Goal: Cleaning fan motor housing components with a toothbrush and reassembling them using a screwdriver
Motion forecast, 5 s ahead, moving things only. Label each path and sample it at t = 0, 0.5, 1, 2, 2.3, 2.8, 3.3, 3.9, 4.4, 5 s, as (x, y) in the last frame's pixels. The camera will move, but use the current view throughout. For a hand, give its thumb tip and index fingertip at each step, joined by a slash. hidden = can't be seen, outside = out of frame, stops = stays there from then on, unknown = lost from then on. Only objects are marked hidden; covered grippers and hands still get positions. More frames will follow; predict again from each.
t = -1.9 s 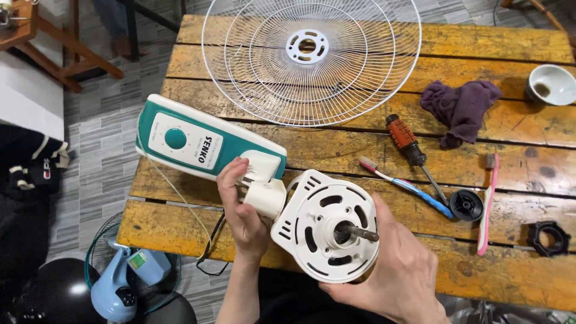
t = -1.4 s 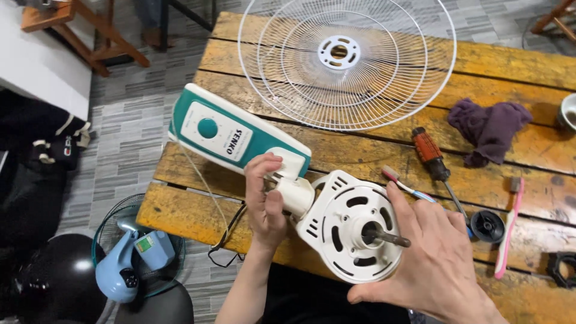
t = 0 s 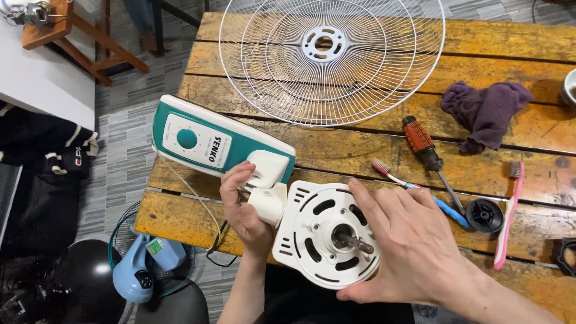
white and teal Senko fan body with motor housing: (267, 191) (265, 195) (261, 202) (262, 202) (264, 205) (267, 204) (265, 204) (263, 203) (254, 200) (255, 200)
small silver screw: hidden hidden hidden hidden hidden hidden (404, 265) (368, 266) (331, 267) (334, 265)
left hand: (244, 204)/(251, 176) (354, 297)/(271, 237) (365, 302)/(269, 249) (378, 254)/(272, 259) (377, 256)/(273, 263) (374, 261)/(277, 258) (376, 274)/(275, 263) (372, 272)/(276, 264) (326, 273)/(272, 261) (323, 267)/(271, 261)
right hand: (342, 299)/(354, 183) (347, 276)/(340, 188) (346, 267)/(332, 196) (351, 270)/(355, 225) (387, 243)/(372, 229) (400, 241)/(391, 253) (427, 264)/(414, 251) (402, 288)/(403, 290) (330, 268)/(340, 271) (340, 267)/(345, 269)

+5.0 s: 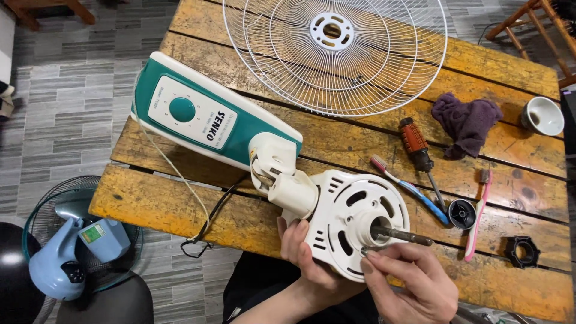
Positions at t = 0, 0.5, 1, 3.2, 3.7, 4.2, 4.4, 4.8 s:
white and teal Senko fan body with motor housing: (286, 178) (286, 179) (286, 178) (301, 179) (301, 180) (298, 178) stops
red and black screwdriver: (421, 159) (421, 159) (421, 159) (571, 254) (541, 278) (512, 273) (502, 278) (492, 274)
small silver screw: (364, 251) (365, 252) (366, 250) (386, 253) stops
left hand: (362, 253)/(306, 246) (353, 250)/(306, 248) (358, 253)/(309, 246) (404, 251)/(328, 245) (404, 250)/(326, 243) (407, 253)/(325, 238) (404, 255)/(326, 237) (399, 253)/(325, 239)
right hand: (364, 253)/(374, 255) (366, 258)/(370, 256) (367, 251)/(376, 252) (513, 225)/(549, 209) outside outside outside outside

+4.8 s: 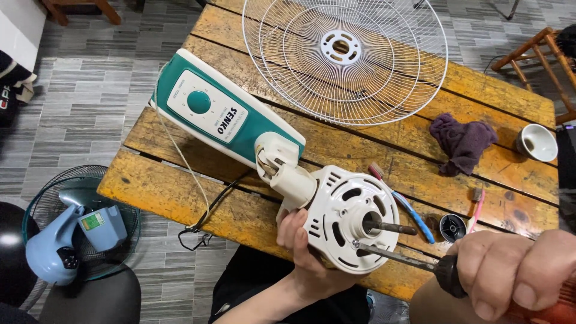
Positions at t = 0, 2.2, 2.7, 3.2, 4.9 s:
red and black screwdriver: (456, 275) (488, 275) (488, 282) (488, 267) (487, 274)
left hand: (376, 254)/(306, 231) (387, 256)/(312, 233) (384, 257)/(313, 234) (382, 253)/(315, 236) (382, 258)/(315, 234)
right hand: (541, 298)/(535, 300) (552, 263)/(548, 223) (555, 301)/(523, 252) outside/(549, 215) (551, 281)/(538, 196)

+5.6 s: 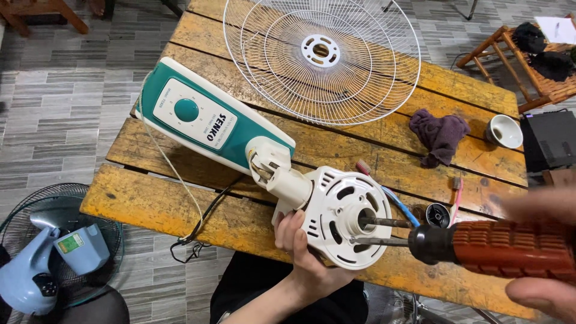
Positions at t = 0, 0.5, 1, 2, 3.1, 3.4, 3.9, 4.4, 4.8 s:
red and black screwdriver: (464, 254) (463, 257) (464, 254) (461, 265) (448, 261) (443, 247) (439, 275) (473, 209) (448, 116)
left hand: (369, 245)/(304, 230) (368, 245)/(303, 230) (369, 244)/(304, 230) (369, 245)/(303, 232) (374, 246)/(301, 232) (373, 245)/(299, 232) (378, 246)/(298, 232) (379, 240)/(297, 231) (366, 288)/(303, 224)

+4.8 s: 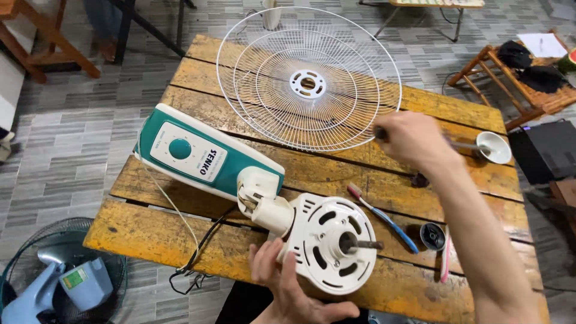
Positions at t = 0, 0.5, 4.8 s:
red and black screwdriver: (430, 141) (377, 105) hidden
left hand: (356, 316)/(292, 254) (309, 261)/(301, 235) (361, 250)/(371, 238)
right hand: (387, 136)/(383, 134) (343, 112)/(342, 115) unknown

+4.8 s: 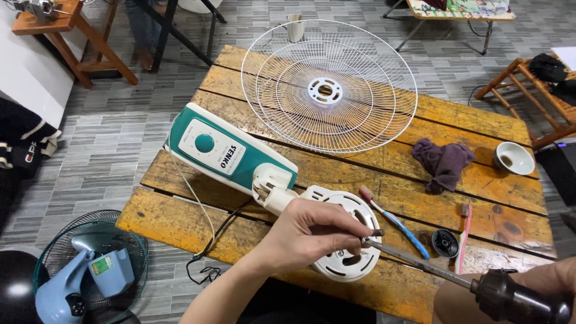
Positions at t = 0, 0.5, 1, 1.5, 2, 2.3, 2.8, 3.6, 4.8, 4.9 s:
white and teal Senko fan body with motor housing: (275, 191) (275, 191) (275, 191) (275, 191) (285, 191) (287, 192) (286, 192) (282, 188) stops
red and black screwdriver: hidden (487, 301) (464, 284) (440, 266) (414, 247) (412, 240) (408, 198) stops
left hand: (362, 244)/(371, 234) (363, 251)/(370, 243) (352, 285)/(351, 271) (366, 313)/(360, 290) (309, 265)/(261, 174) (310, 266)/(273, 183) (296, 247)/(259, 182) (276, 191)/(287, 179) (318, 251)/(292, 217) (315, 250)/(292, 218)

